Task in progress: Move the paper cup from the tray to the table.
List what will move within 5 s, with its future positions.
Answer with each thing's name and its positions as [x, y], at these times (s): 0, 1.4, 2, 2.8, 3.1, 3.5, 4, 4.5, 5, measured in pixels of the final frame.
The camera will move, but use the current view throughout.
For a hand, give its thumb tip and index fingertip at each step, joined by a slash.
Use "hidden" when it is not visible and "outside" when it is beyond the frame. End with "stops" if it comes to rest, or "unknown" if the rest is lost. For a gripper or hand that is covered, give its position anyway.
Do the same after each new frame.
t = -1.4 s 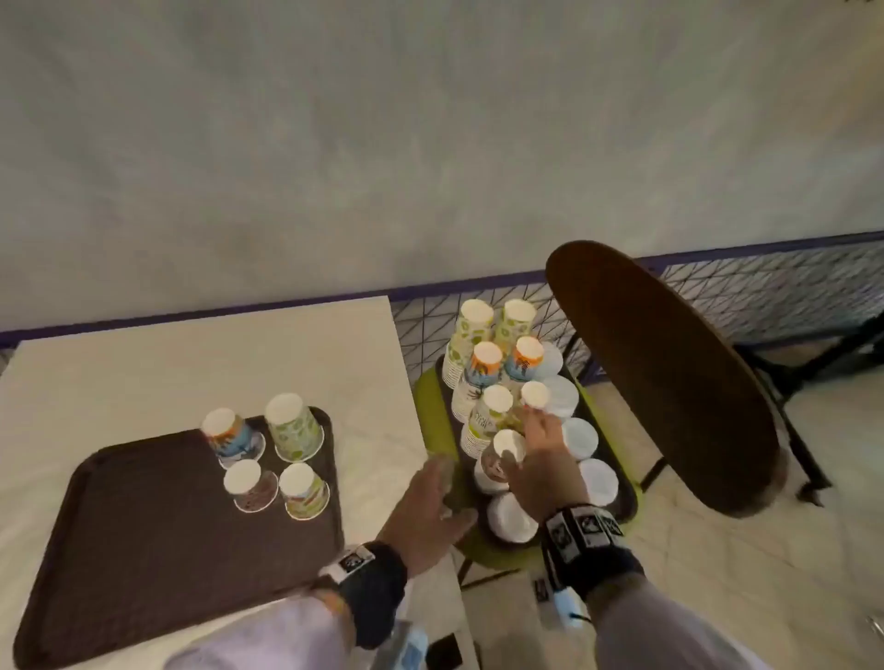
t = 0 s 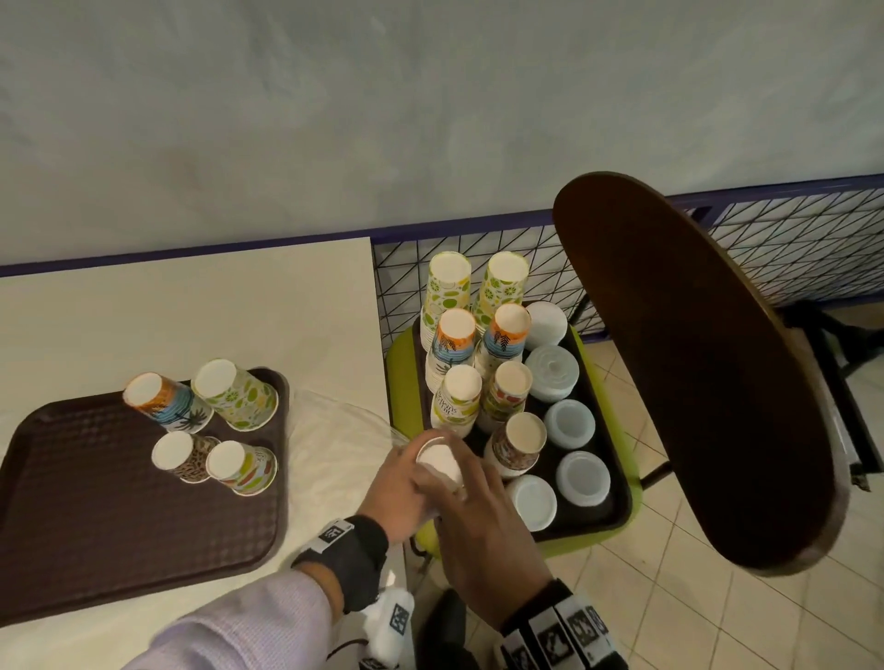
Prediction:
leopard-print paper cup stack: [438, 464] [370, 446] [315, 370] stops
leopard-print paper cup stack: [515, 445] [505, 448] [527, 443] [467, 438] [420, 431] [365, 414] [328, 417] [328, 433] [328, 433]
colorful striped paper cup stack: [456, 401] [456, 401] [456, 401] [456, 401] [456, 401] [456, 401] [445, 403] [451, 426] [473, 442]
left hand: [450, 490]/[453, 437] [403, 467]/[386, 441] [354, 375]/[315, 371] [372, 422]/[321, 399] [425, 498]/[403, 407] [391, 448]/[367, 406] [356, 432]/[324, 413] [358, 453]/[316, 458] [458, 488]/[416, 424]
right hand: [442, 526]/[417, 474] [483, 467]/[507, 424] [495, 468]/[535, 417] [437, 470]/[468, 411] [394, 455]/[421, 394] [374, 452]/[396, 393] [453, 424]/[447, 377] [459, 436]/[455, 398] [500, 470]/[498, 425]

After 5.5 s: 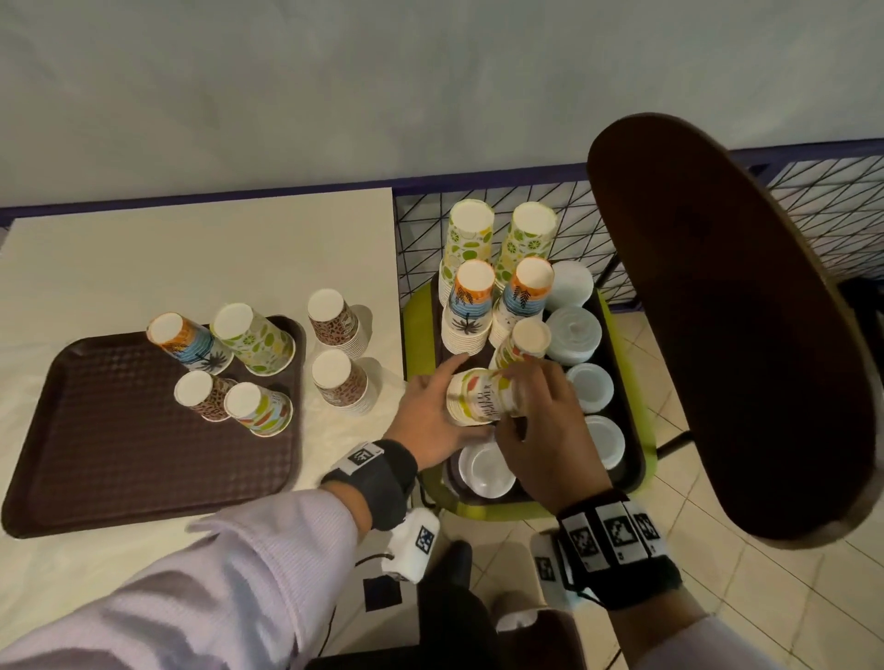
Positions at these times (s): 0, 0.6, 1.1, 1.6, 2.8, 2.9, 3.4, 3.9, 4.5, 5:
colorful striped paper cup stack: [482, 397] [423, 393] [407, 417] [339, 446] [310, 451] stops
colorful striped paper cup stack: [522, 345] [522, 345] [521, 356] [505, 359] [318, 542] [289, 560] [269, 572] [309, 550] [310, 536] [310, 536]
orange and blue beach-print cup stack: [468, 305] [468, 305] [468, 305] [468, 305] [468, 305] [468, 305] [468, 305] [468, 305] [468, 305] [468, 336]
left hand: [497, 434]/[467, 356] [450, 417]/[438, 389] [436, 445]/[426, 415] [378, 477]/[357, 439] [334, 601]/[327, 510] [329, 603]/[326, 501] [329, 587]/[310, 522] [352, 560]/[325, 508] [352, 634]/[335, 628] [467, 447]/[446, 414]
right hand: [507, 424]/[505, 379] [513, 379]/[552, 353] [497, 372]/[532, 346] [492, 387]/[532, 345] [328, 557]/[365, 484] [298, 580]/[340, 496] [327, 552]/[326, 514] [401, 502]/[394, 482] [469, 333]/[482, 286] [460, 326]/[471, 283]

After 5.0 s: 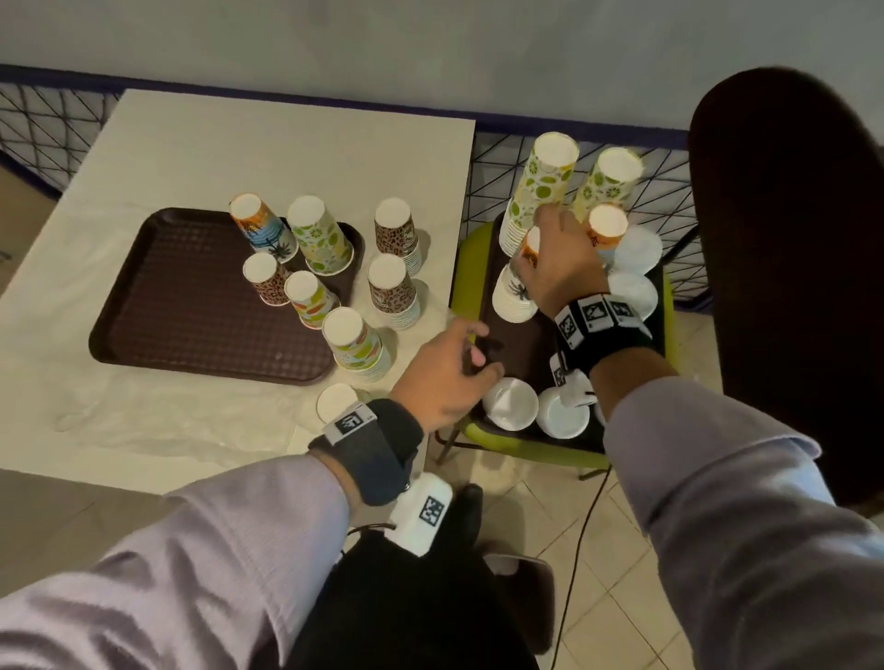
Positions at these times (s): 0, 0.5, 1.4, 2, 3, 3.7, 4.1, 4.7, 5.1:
orange and blue beach-print cup stack: [521, 276] [540, 313] [484, 272] [465, 280] [309, 259] [225, 379] [227, 396] [211, 395] [211, 395]
orange and blue beach-print cup stack: [604, 232] [604, 232] [585, 253] [550, 261] [592, 289] [373, 455] [313, 464] [207, 451] [218, 452]
left hand: [501, 365]/[487, 333] [538, 348]/[502, 275] [530, 301]/[512, 269] [502, 310]/[481, 275] [369, 318]/[345, 262] [256, 418]/[225, 378] [263, 431]/[232, 390] [217, 542]/[210, 444] [245, 505]/[237, 458]
right hand: [519, 256]/[540, 216] [569, 321]/[580, 292] [588, 255]/[634, 234] [532, 288]/[571, 249] [552, 316]/[593, 287] [332, 506]/[370, 432] [260, 514]/[317, 439] [159, 513]/[223, 419] [191, 514]/[233, 421]

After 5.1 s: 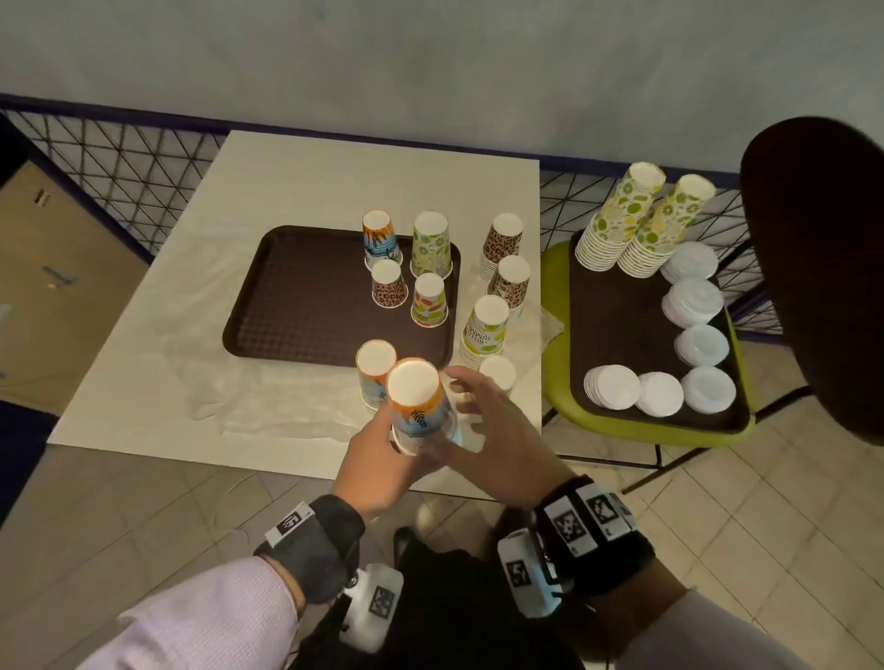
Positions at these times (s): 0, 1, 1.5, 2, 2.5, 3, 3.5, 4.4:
orange and blue beach-print cup stack: [420, 405] [443, 410] stops
large citrus-print paper cup stack: [619, 215] [619, 215] [619, 215] [622, 214] [640, 254] [652, 261] [613, 239] [617, 214]
large citrus-print paper cup stack: [666, 225] [666, 225] [666, 225] [666, 225] [666, 225] [666, 225] [659, 224] [600, 234]
left hand: [447, 449]/[433, 411] [464, 467]/[421, 465] [642, 407]/[631, 374] [621, 277]/[589, 236] [626, 291]/[579, 246] [669, 287]/[637, 255] [648, 268]/[612, 241] [639, 250]/[601, 223]
right hand: [428, 445]/[447, 372] [607, 351]/[603, 348] [674, 281]/[680, 261] [629, 197]/[648, 151] [659, 233]/[665, 199] [679, 246]/[689, 210] [665, 212]/[701, 198] [616, 258]/[642, 219]

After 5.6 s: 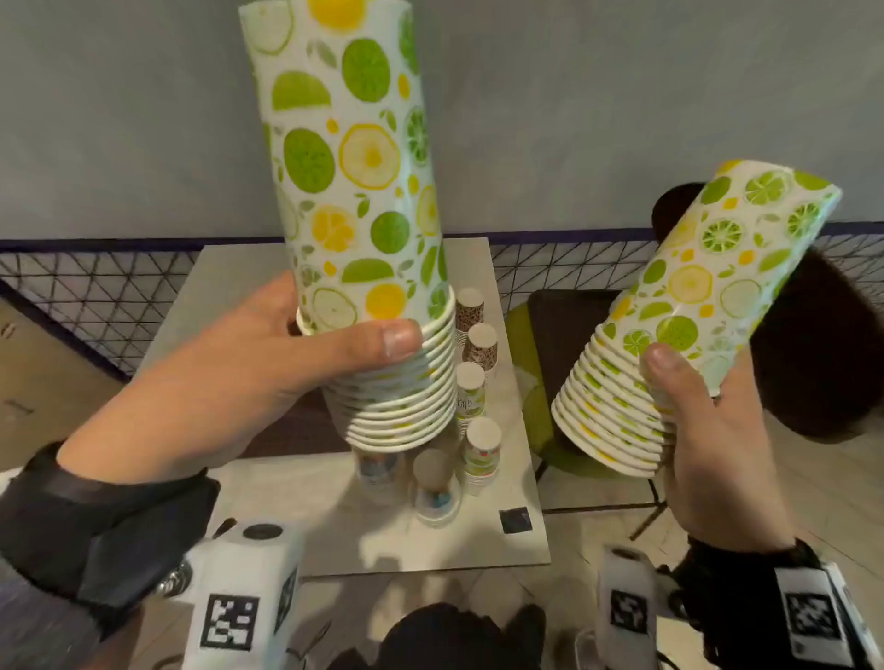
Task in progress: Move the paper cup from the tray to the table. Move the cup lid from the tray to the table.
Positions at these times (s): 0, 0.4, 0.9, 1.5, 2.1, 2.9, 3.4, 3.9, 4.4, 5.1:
large citrus-print paper cup stack: [362, 221] [249, 425] [246, 447] [242, 461] stops
large citrus-print paper cup stack: [687, 318] [397, 387] [309, 415] [326, 414] [240, 439] [315, 471] [312, 485] stops
left hand: [419, 359]/[416, 290] [281, 466]/[259, 426] [273, 474]/[225, 451] [271, 521]/[237, 500] [295, 489]/[284, 432] [347, 501]/[310, 466] [354, 578]/[330, 579] [581, 499]/[564, 485] [602, 429]/[572, 403] [585, 421]/[569, 405]
right hand: [661, 350]/[683, 293] [376, 441]/[407, 367] [294, 474]/[327, 394] [307, 474]/[343, 396] [284, 468]/[266, 409] [565, 425]/[555, 418] [601, 462]/[592, 452] [631, 447]/[631, 427] [605, 421]/[610, 411] [592, 422]/[606, 418]

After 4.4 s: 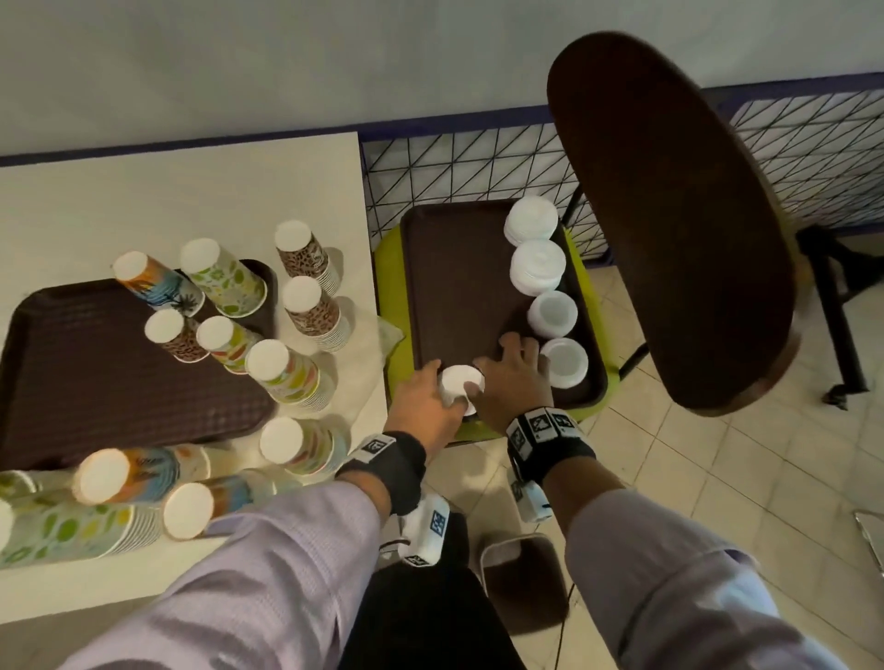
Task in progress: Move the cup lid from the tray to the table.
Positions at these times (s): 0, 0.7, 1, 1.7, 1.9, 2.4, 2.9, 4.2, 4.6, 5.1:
stack of white cup lids: [461, 387] [459, 387] [463, 386] [433, 364] [436, 361] [433, 361] [416, 342] outside outside outside
stack of white cup lids: [505, 387] [505, 387] [505, 387] [505, 387] [505, 387] [494, 388] [503, 344] outside outside outside
left hand: [462, 396]/[436, 361] [450, 382]/[438, 360] [463, 393]/[446, 374] [443, 358]/[418, 348] [448, 349]/[430, 345] [440, 351]/[428, 341] [407, 337]/[417, 306] outside outside outside
right hand: [468, 385]/[479, 367] [459, 382]/[481, 371] [458, 382]/[471, 360] [515, 372]/[504, 353] [508, 388]/[499, 368] [491, 390]/[495, 368] [496, 329]/[494, 312] outside outside outside

